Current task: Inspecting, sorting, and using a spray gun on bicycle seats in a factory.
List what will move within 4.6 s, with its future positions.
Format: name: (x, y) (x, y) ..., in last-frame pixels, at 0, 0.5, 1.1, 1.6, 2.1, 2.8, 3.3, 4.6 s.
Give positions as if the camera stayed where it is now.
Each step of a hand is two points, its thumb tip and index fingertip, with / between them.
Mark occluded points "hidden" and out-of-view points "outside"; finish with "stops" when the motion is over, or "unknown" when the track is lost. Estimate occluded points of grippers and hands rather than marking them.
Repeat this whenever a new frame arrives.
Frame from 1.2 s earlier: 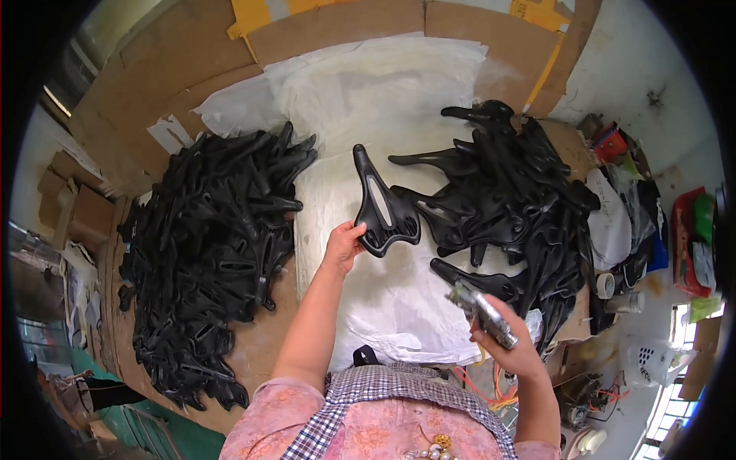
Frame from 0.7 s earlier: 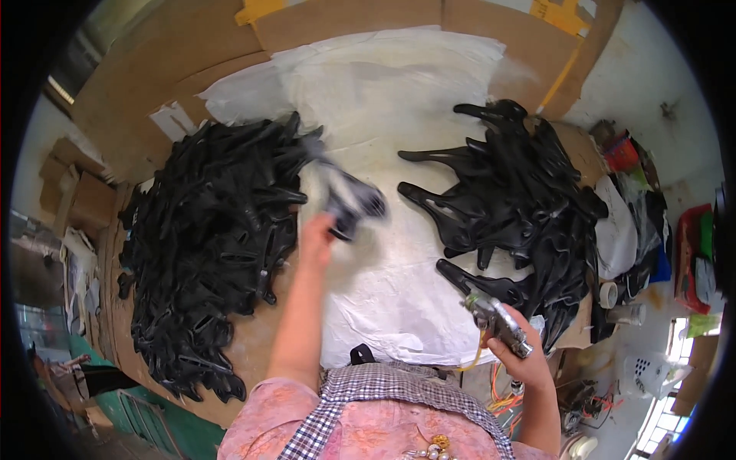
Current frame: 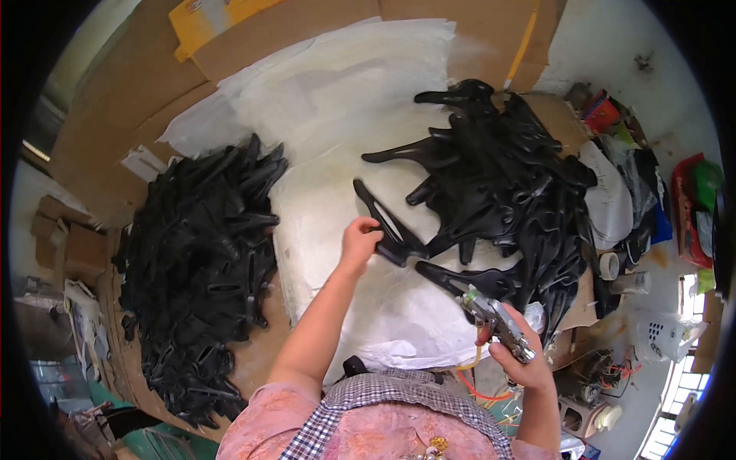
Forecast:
metal spray gun: (498, 323) (487, 305) (503, 279) (502, 299) (497, 339) (510, 343) (414, 344) hidden
black bicycle seat shell: (390, 229) (346, 231) hidden hidden hidden hidden hidden hidden
black bicycle seat shell: (419, 152) (419, 152) (413, 150) (365, 157) (305, 212) hidden hidden hidden
black bicycle seat shell: (457, 222) (457, 222) (457, 222) (457, 222) (457, 222) (410, 200) (359, 312) hidden
left hand: (380, 232)/(378, 226) (335, 244)/(327, 231) (416, 163)/(404, 153) (352, 173)/(353, 170) (297, 231)/(294, 221) (398, 213)/(394, 205) (329, 333)/(324, 329) outside
right hand: (488, 349)/(496, 308) (478, 329)/(480, 285) (497, 301)/(500, 264) (493, 324)/(499, 283) (489, 365)/(494, 324) (500, 368)/(511, 328) (416, 369)/(413, 343) unknown

